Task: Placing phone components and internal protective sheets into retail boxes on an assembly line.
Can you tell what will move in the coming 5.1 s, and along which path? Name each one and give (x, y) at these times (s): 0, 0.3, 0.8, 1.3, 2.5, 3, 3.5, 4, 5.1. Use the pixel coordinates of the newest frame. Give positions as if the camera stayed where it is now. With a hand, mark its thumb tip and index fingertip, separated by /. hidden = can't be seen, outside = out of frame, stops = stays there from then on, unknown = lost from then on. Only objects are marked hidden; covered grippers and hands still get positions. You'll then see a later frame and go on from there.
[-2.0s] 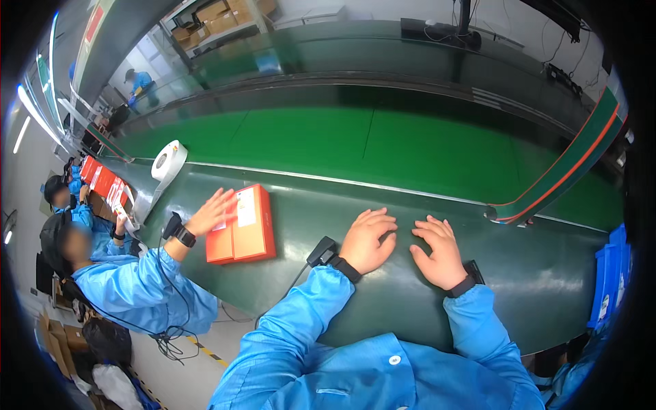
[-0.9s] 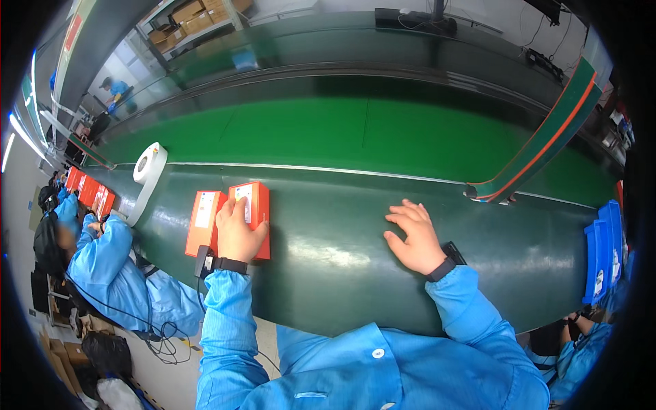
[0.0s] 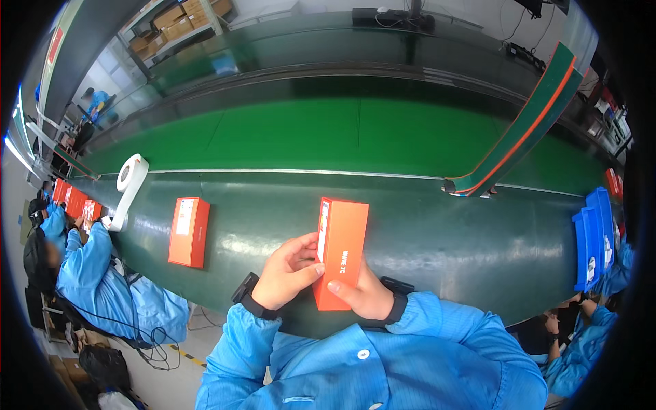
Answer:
orange phone box lid: (341, 253) (336, 251) (371, 220) (399, 212) (390, 210) (379, 139) (417, 108) (612, 200) (612, 200)
orange phone box base with white tray: hidden hidden (296, 237) (304, 242) (352, 225) (351, 162) (387, 117) (405, 117) (405, 117)
white paper insert: hidden hidden (328, 222) (321, 235) (390, 201) (385, 139) (421, 110) (437, 110) (437, 110)
orange phone box lid: (189, 232) (189, 232) (189, 232) (189, 232) (189, 232) (189, 232) (195, 223) (315, 232) (394, 188)
left hand: (324, 269)/(322, 233) (324, 273)/(330, 239) (289, 262)/(295, 221) (290, 260)/(315, 237) (341, 244)/(332, 217) (247, 230)/(249, 221) (199, 238)/(175, 220) (288, 251)/(308, 230) (239, 250)/(261, 226)
right hand: (329, 284)/(328, 241) (338, 270)/(346, 229) (370, 246)/(396, 190) (337, 285)/(346, 240) (387, 249)/(399, 214) (384, 171)/(391, 141) (409, 128)/(427, 113) (319, 271)/(341, 216) (387, 230)/(411, 186)

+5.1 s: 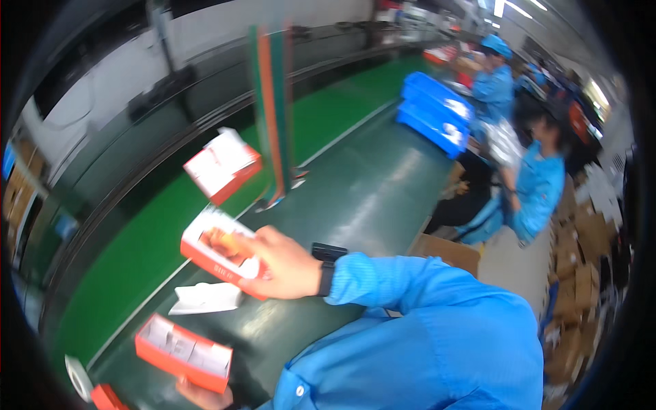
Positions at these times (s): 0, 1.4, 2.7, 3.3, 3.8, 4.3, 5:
orange phone box lid: (226, 249) (262, 249) hidden hidden (263, 243) (262, 228) (252, 229)
orange phone box base with white tray: (184, 354) (190, 345) (211, 281) (217, 280) (241, 257) (244, 249) (235, 252)
white paper insert: (207, 298) (210, 260) (241, 248) (243, 245) (267, 220) (271, 210) (265, 214)
left hand: (182, 377)/(178, 348) (186, 378)/(179, 356) (228, 296)/(202, 282) (256, 299)/(209, 280) (262, 314)/(226, 285) (253, 314)/(234, 290) (257, 309)/(245, 295)
right hand: (248, 281)/(236, 237) (235, 277)/(237, 272) (254, 295)/(250, 258) (257, 286)/(254, 256) (283, 261)/(279, 227) (284, 252)/(282, 215) (275, 253)/(276, 223)

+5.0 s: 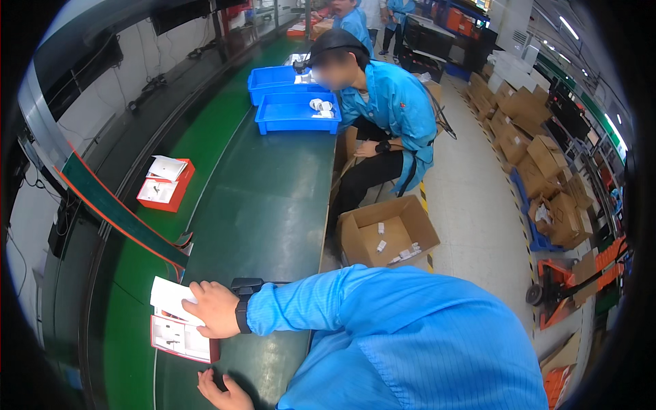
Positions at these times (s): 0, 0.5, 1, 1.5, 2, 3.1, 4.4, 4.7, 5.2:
orange phone box lid: (178, 316) (176, 315) (176, 327) (183, 329) (190, 326) stops
orange phone box base with white tray: (182, 339) (180, 340) (181, 353) stops
white paper insert: (178, 299) (176, 301) (174, 315) (173, 318) stops
left hand: (225, 376)/(210, 370) (227, 380)/(216, 374) (228, 380)/(218, 375) (223, 396)/(215, 391) outside outside (212, 407)/(208, 406) (212, 407)/(208, 407) outside
right hand: (205, 327)/(190, 302) (204, 331)/(190, 307) (202, 342)/(188, 317) (202, 341)/(182, 314) outside outside outside outside outside

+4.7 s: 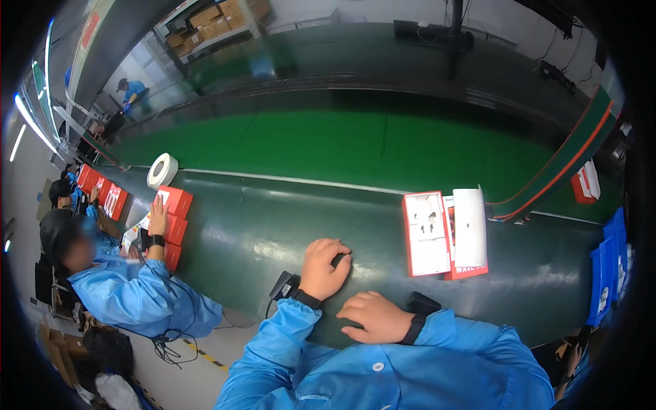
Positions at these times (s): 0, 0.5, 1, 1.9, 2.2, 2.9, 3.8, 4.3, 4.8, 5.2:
left hand: (348, 256)/(347, 251) (329, 250)/(330, 247) (334, 248)/(334, 245) (333, 246)/(332, 242) (334, 248)/(333, 244) (331, 249)/(330, 244) (324, 265)/(326, 261) (295, 261)/(296, 259) (330, 259)/(329, 255) (340, 265)/(338, 259)
right hand: (347, 331)/(341, 317) (326, 321)/(326, 308) (320, 318)/(323, 309) (319, 315)/(322, 307) (320, 316)/(323, 308) (312, 308)/(313, 302) (335, 295)/(340, 291) (332, 285)/(337, 280) (333, 282)/(341, 274) (331, 282)/(339, 270)

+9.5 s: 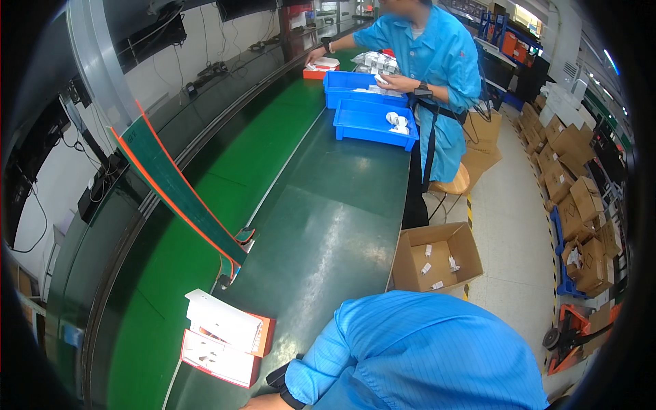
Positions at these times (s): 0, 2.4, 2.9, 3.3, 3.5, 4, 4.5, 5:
left hand: outside outside outside outside outside outside (265, 409)/(247, 401) outside/(257, 405)

